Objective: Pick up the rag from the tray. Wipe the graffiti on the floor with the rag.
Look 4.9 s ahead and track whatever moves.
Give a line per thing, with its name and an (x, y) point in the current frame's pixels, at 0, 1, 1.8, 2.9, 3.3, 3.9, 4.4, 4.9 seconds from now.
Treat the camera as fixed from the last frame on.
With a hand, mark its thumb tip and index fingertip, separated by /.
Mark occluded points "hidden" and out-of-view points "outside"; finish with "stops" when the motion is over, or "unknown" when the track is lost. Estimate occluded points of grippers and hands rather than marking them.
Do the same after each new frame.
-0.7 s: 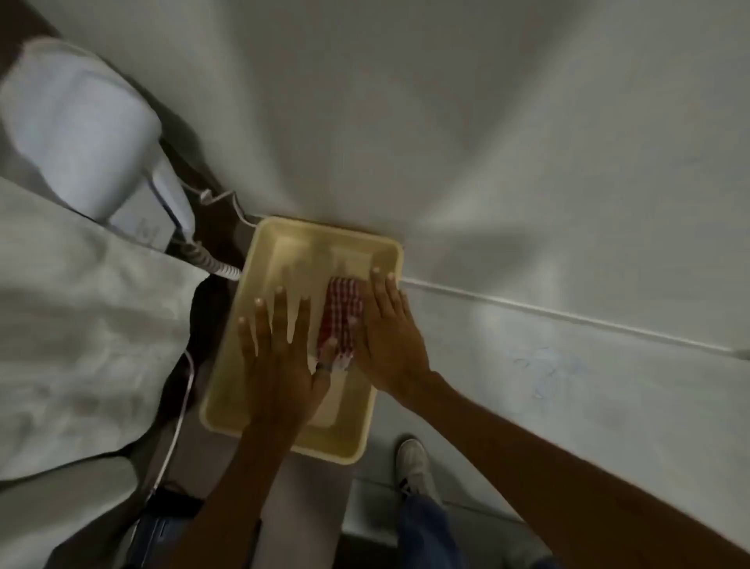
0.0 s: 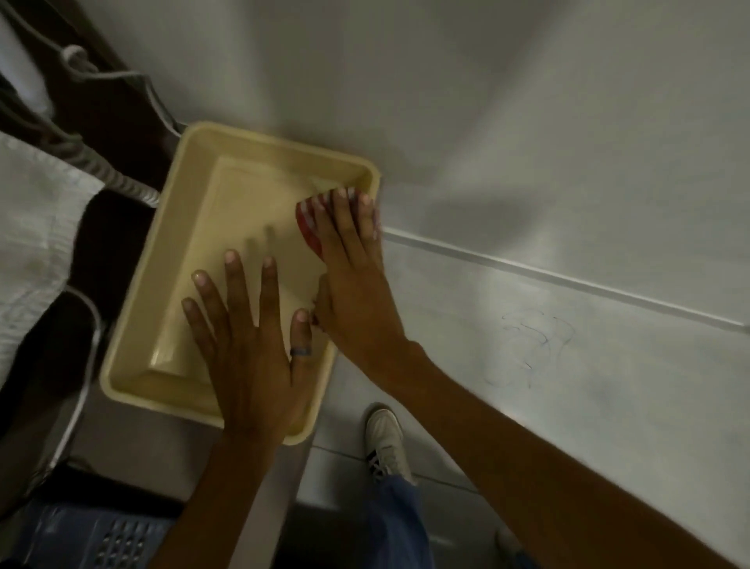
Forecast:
red and white checkered rag: (333, 241) (544, 383) (550, 380) (534, 320) (531, 314) (537, 336) (519, 378) (510, 385)
left hand: (297, 308)/(255, 258) (472, 361)/(463, 336) stops
right hand: (335, 275)/(325, 203) (532, 387)/(545, 366) (544, 391)/(538, 367) (527, 318)/(541, 298) (523, 316)/(528, 293) (525, 344)/(526, 320) (517, 389)/(502, 371) (509, 398)/(492, 384)

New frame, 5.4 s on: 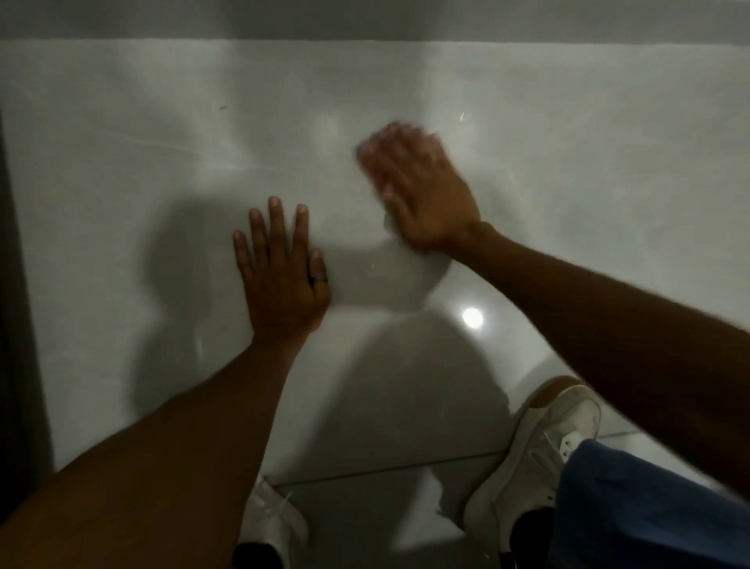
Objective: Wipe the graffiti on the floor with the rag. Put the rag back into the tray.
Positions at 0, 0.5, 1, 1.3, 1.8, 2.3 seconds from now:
red and white checkered rag: (401, 164) (498, 270) (490, 120) (377, 195) (186, 271) hidden
left hand: (309, 246)/(289, 202) (313, 249)/(293, 203) (313, 249)/(291, 204) (306, 249)/(289, 209) (203, 389)/(276, 436) unknown
right hand: (383, 189)/(370, 144) (478, 284)/(469, 243) (461, 119)/(489, 79) (363, 226)/(355, 168) (240, 262)/(93, 198) unknown

